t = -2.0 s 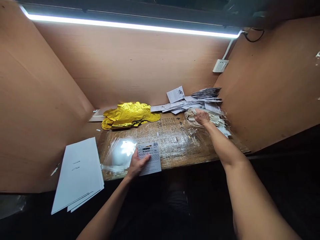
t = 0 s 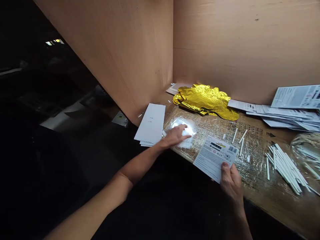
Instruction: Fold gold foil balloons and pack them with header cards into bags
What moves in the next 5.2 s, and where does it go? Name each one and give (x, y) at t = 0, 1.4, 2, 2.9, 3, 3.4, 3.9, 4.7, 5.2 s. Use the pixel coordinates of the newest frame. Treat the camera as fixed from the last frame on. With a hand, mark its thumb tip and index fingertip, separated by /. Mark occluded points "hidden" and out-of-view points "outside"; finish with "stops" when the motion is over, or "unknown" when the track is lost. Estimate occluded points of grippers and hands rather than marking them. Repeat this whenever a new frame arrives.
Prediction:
white printed header card: (215, 159) (196, 162) (199, 163) (208, 167) (212, 170) (216, 179) (220, 170) (217, 150) (217, 152)
clear plastic bag: (180, 132) (193, 149) (200, 158) (209, 161) (212, 168) (217, 177) (221, 172) (217, 150) (217, 152)
left hand: (192, 140)/(188, 133) (197, 147)/(194, 143) (204, 147)/(197, 145) (209, 170)/(206, 161) (208, 174)/(207, 156) (209, 189)/(215, 183) (215, 186)/(219, 183) (211, 162)/(215, 163) (210, 162)/(215, 165)
right hand: (223, 161)/(217, 157) (206, 160)/(203, 167) (204, 174)/(203, 181) (213, 182)/(211, 182) (215, 185)/(213, 190) (214, 188)/(212, 186) (220, 185)/(216, 196) (211, 170)/(208, 170) (209, 167)/(205, 167)

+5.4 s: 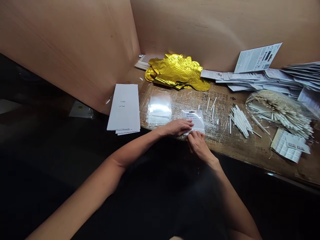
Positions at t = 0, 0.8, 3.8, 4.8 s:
gold foil balloon: (176, 69) (176, 69) (171, 66) (192, 49)
bunch of gold foil balloons: (176, 73) (176, 73) (171, 67) (184, 45)
left hand: (189, 134)/(193, 134) (186, 132)/(191, 134) (167, 57)/(163, 65) (187, 67)/(188, 66)
right hand: (189, 139)/(187, 141) (217, 150)/(209, 150) (171, 60)/(173, 60) (195, 70)/(192, 70)

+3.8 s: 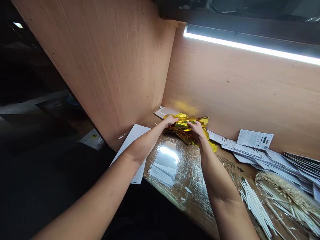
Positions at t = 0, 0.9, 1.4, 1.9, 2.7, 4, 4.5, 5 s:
gold foil balloon: (185, 124) (205, 121) (198, 182) (219, 202) (215, 215) (237, 210) (232, 215) (248, 196)
bunch of gold foil balloons: (187, 128) (203, 124) (195, 190) (197, 189) (201, 187) stops
left hand: (183, 118)/(179, 122) (202, 137)/(202, 134) unknown
right hand: (187, 122)/(188, 122) (206, 137)/(204, 134) (227, 181)/(222, 173) (249, 205)/(240, 186) (231, 216)/(226, 215) (263, 207)/(255, 206) (248, 188)/(244, 198) (250, 185)/(258, 180)

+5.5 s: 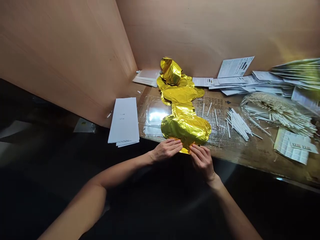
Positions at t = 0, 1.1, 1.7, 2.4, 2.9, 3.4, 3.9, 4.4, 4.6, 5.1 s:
gold foil balloon: (186, 135) (176, 140) (169, 140) (180, 139) (181, 134) (183, 145) (178, 140) (181, 154) (177, 146) (168, 150)
left hand: (177, 150)/(184, 150) (168, 138)/(167, 141) (165, 138)/(169, 138) (174, 138)/(169, 133) (179, 140)/(176, 132) (175, 148)/(178, 131) (173, 136)/(174, 135) (174, 142)/(175, 142) (175, 146)/(174, 133) (162, 150)/(168, 153)
right hand: (192, 153)/(186, 151) (179, 138)/(182, 142) (174, 139)/(179, 142) (184, 137)/(182, 135) (181, 139)/(180, 134) (185, 135)/(192, 126) (185, 134)/(184, 130) (184, 135)/(183, 134) (179, 140)/(176, 135) (174, 145)/(173, 144)

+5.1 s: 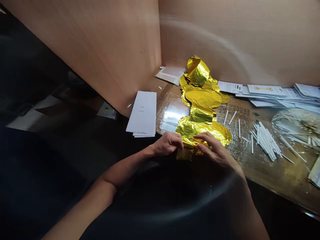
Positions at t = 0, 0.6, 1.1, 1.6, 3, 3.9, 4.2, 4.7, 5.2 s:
gold foil balloon: (186, 151) (175, 140) (173, 133) hidden hidden hidden hidden hidden hidden
white printed header card: (143, 112) (144, 113) (169, 115) (193, 151) (190, 141) (184, 153) (183, 149) (185, 157) (191, 146)
clear plastic bag: (172, 117) (172, 117) (172, 117) (172, 117) (172, 117) (171, 123) (177, 129) (181, 135) (187, 135)
left hand: (179, 149)/(184, 153) (139, 114)/(133, 112) (160, 127)/(166, 123) (191, 143)/(188, 142) (191, 130)/(188, 125) (169, 101)/(166, 107) (183, 117)/(179, 121) (189, 120)/(184, 122) (190, 134)/(186, 126)
right hand: (195, 148)/(192, 146) (176, 138)/(179, 141) (177, 129)/(178, 132) (195, 142)/(195, 143) (200, 134)/(194, 133) (189, 144)/(184, 140) (186, 141)/(181, 140) (190, 149)/(184, 146) (195, 142)/(194, 145)

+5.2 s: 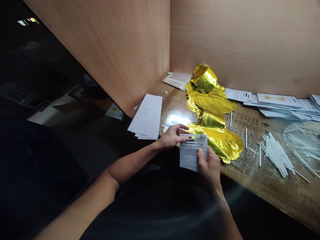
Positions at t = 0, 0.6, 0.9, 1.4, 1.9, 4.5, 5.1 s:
white printed header card: (193, 152) (196, 152) (205, 155) (207, 153) (242, 176) (241, 165) outside
clear plastic bag: (190, 140) (196, 147) (206, 152) (208, 152) (245, 175) (242, 165) outside
left hand: (192, 139)/(189, 131) (198, 138)/(192, 135) (208, 147)/(206, 145) (209, 155)/(208, 150) (254, 166)/(241, 156) (235, 177)/(235, 174) (220, 148)/(223, 149)
right hand: (198, 148)/(197, 151) (202, 162)/(202, 165) (212, 167)/(209, 171) (211, 167)/(210, 168) (231, 187)/(224, 191) (247, 180)/(250, 187) (316, 128)/(319, 136)

